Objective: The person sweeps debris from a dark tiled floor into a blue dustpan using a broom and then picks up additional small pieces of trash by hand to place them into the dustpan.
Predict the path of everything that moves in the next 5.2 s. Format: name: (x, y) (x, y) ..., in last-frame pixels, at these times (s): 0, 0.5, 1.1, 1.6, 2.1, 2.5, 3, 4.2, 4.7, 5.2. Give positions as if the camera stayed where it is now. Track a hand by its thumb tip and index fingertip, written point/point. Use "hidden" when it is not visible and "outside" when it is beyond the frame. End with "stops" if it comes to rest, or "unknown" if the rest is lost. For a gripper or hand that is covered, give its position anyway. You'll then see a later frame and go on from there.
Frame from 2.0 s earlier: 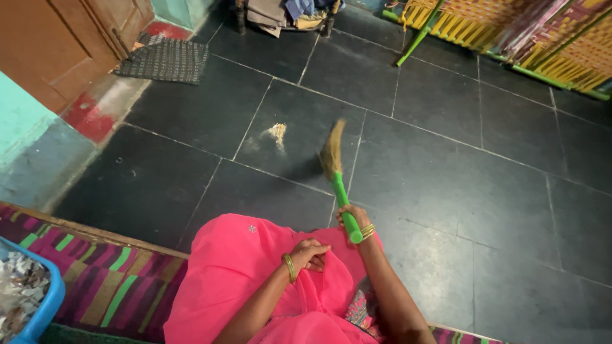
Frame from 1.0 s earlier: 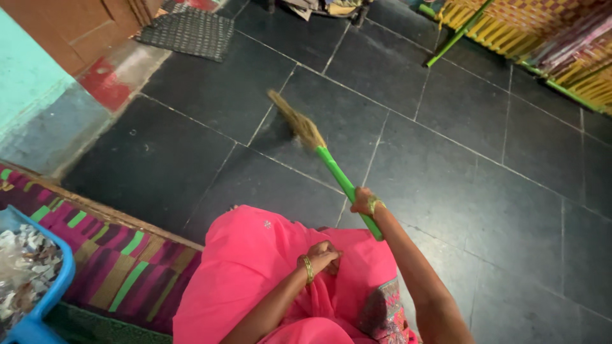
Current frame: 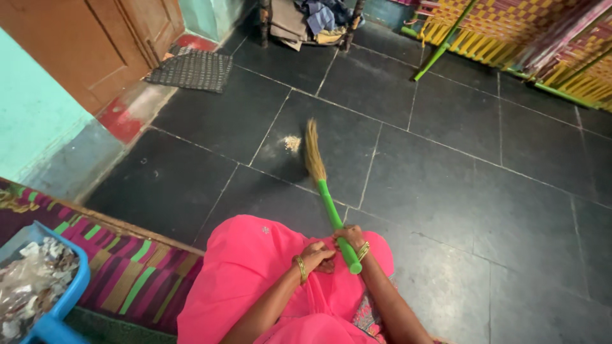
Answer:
grass broom with green handle: (323, 188) (319, 197) (293, 220) (295, 232) (303, 234) (302, 233) (315, 241) (318, 236) (315, 229) (314, 230)
blue plastic dustpan: (36, 282) (36, 282) (36, 282) (36, 282) (36, 282) outside (73, 240) (239, 169) (257, 179) (268, 183)
left hand: (332, 251)/(331, 253) (326, 240)/(321, 243) (339, 263)/(337, 263) (327, 267)/(328, 270) (62, 303)/(9, 329) (61, 313)/(62, 316) (134, 283)/(131, 287) (264, 222)/(257, 227) (271, 233)/(257, 229) (276, 239)/(262, 231)
right hand: (333, 231)/(334, 234) (330, 235)/(330, 240) (306, 248)/(302, 250) (307, 251)/(303, 250) (306, 256)/(306, 257) (303, 257)/(302, 259) (313, 269)/(312, 269) (314, 270)/(312, 262) (309, 267)/(311, 266) (309, 267)/(312, 267)

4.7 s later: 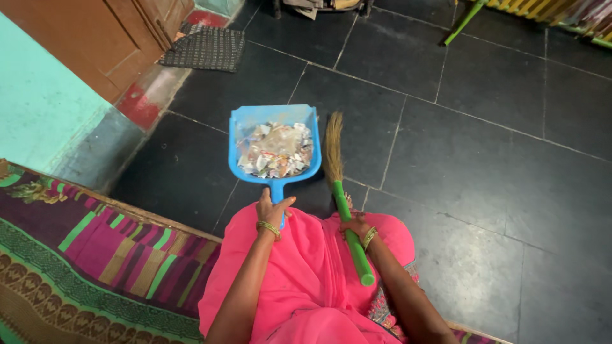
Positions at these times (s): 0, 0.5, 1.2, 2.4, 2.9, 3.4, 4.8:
grass broom with green handle: (338, 189) (338, 190) (339, 190) (338, 188) (339, 191) (341, 191) (447, 258)
blue plastic dustpan: (274, 144) (287, 147) (290, 147) (289, 146) (291, 149) (293, 150) (330, 224)
left hand: (294, 197)/(280, 194) (300, 202)/(285, 195) (301, 202)/(287, 196) (299, 201)/(286, 195) (300, 204)/(286, 197) (302, 206)/(287, 199) (312, 276)/(299, 256)
right hand: (335, 227)/(337, 225) (335, 227)/(338, 226) (337, 227)/(340, 227) (337, 225)/(340, 224) (338, 228)/(342, 227) (339, 230)/(343, 229) outside

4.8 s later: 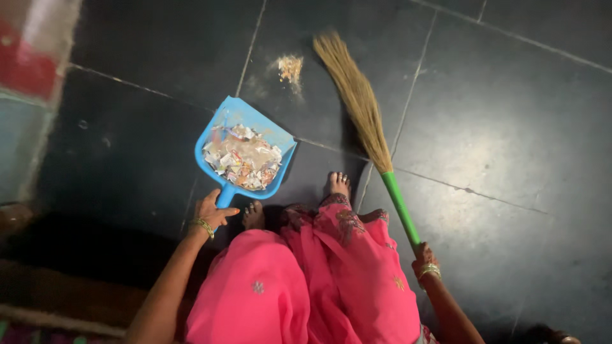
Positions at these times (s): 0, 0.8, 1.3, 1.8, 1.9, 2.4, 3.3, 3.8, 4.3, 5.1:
grass broom with green handle: (381, 158) (392, 136) (395, 145) (399, 145) (398, 146) (398, 143) (400, 146) (398, 142) (396, 139) (402, 131)
blue plastic dustpan: (246, 150) (262, 133) (257, 135) (257, 135) (257, 135) (257, 135) (257, 135) (255, 139) (249, 141) (253, 132)
left hand: (238, 212)/(221, 191) (252, 194)/(239, 179) (249, 159)/(235, 154) (263, 123)/(267, 115) (260, 129)/(266, 123) (253, 150)/(250, 150) (240, 162)/(193, 166) (242, 170)/(237, 181) (247, 171)/(230, 182) (242, 139)/(227, 143)
right hand: (413, 258)/(420, 241) (399, 201)/(411, 191) (398, 198)/(410, 188) (400, 198)/(412, 189) (400, 198)/(412, 189) (400, 196)/(412, 187) (402, 195)/(414, 186) (400, 194)/(412, 182) (400, 191)/(412, 178) (408, 188)/(419, 163)

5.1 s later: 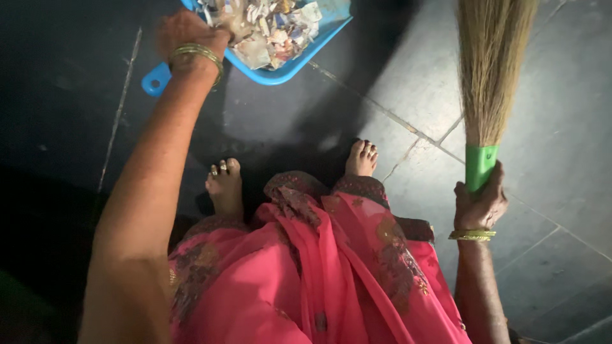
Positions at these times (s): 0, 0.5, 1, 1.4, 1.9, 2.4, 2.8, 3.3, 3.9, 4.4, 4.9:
grass broom with green handle: (488, 105) (458, 163) (500, 126) (451, 157) (494, 135) (432, 160) (501, 143) (483, 137) (537, 113) (497, 100) (514, 7)
blue plastic dustpan: (266, 31) (267, 31) (253, 37) (258, 37) (237, 43) (240, 46) (246, 46) (226, 29) (201, 14) (206, 5) (213, 10)
left hand: (227, 32)/(198, 31) (231, 30)/(203, 26) (208, 37)/(183, 39) (216, 39)/(191, 40) (188, 49)/(170, 55) (196, 46)/(177, 52) (197, 53)/(177, 61) (189, 75)/(179, 76) (171, 80)/(153, 104) (182, 80)/(161, 104) (194, 80)/(172, 105)
right hand: (458, 184)/(496, 160) (466, 246)/(498, 219) (479, 201)/(518, 175) (461, 224)/(489, 195) (471, 216)/(508, 195) (454, 224)/(478, 203) (455, 217)/(489, 198) (446, 206)/(471, 199) (499, 156)/(507, 156) outside outside

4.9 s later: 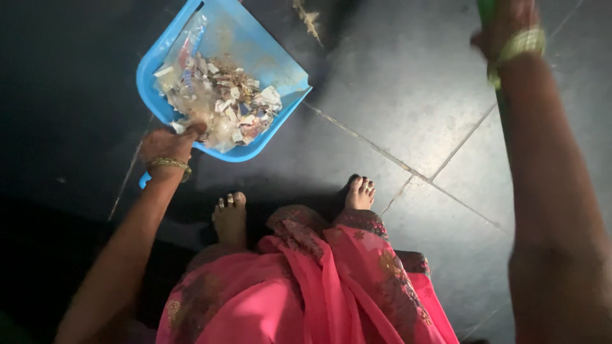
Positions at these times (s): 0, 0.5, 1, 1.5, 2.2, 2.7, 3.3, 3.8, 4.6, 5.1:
grass broom with green handle: (497, 57) (417, 132) (396, 154) (355, 185) (472, 160) (446, 150) (462, 162) (378, 169) (535, 164) (473, 137)
blue plastic dustpan: (223, 81) (223, 76) (229, 91) (229, 91) (229, 91) (229, 91) (223, 96) (233, 98) (237, 74) (231, 65)
left hand: (204, 125)/(183, 147) (210, 115)/(189, 130) (194, 109)/(155, 69) (210, 73)/(201, 70) (201, 79)/(203, 80) (199, 105)/(126, 78) (206, 112)/(197, 130) (217, 113)/(194, 128) (214, 111)/(194, 122) (210, 118)/(204, 118)
right hand: (475, 38)/outside (453, 228)/(465, 200) (438, 249)/(448, 225) (432, 268)/(437, 253) (446, 252)/(453, 248) (428, 244)/(443, 234) (433, 236)/(445, 233) (405, 253)/(414, 243) (503, 177)/(521, 179) (524, 4)/outside

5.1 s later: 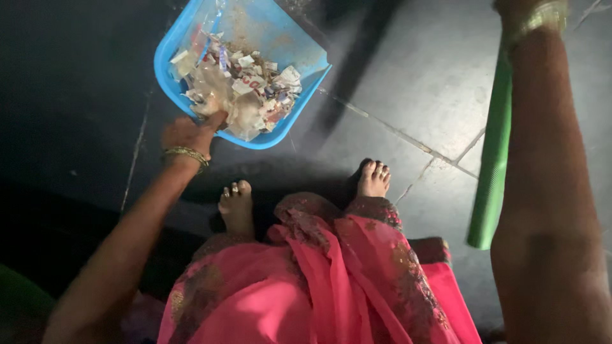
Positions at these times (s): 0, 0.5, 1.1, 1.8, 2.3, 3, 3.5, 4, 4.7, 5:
grass broom with green handle: (497, 134) (564, 67) (556, 83) (416, 141) (504, 156) (411, 154) (444, 159) (452, 166) (440, 167) (389, 170)
blue plastic dustpan: (242, 72) (241, 71) (246, 75) (243, 82) (228, 93) (222, 96) (229, 97) (221, 97) (182, 91) (95, 83)
left hand: (225, 120)/(219, 119) (236, 120)/(225, 141) (229, 120)/(217, 147) (233, 114)/(222, 141) (207, 132)/(191, 151) (200, 132)/(187, 142) (207, 137)/(198, 138) (195, 134)/(169, 137) (150, 105)/(161, 126) (50, 95)/(83, 105)
right hand: outside (485, 7)/outside (531, 150)/(559, 110) (465, 253)/(484, 212) (470, 206)/(509, 177) (447, 250)/(465, 223) (442, 242)/(463, 212) (465, 224)/(477, 193) (439, 251)/(435, 229) (430, 253)/(420, 229)

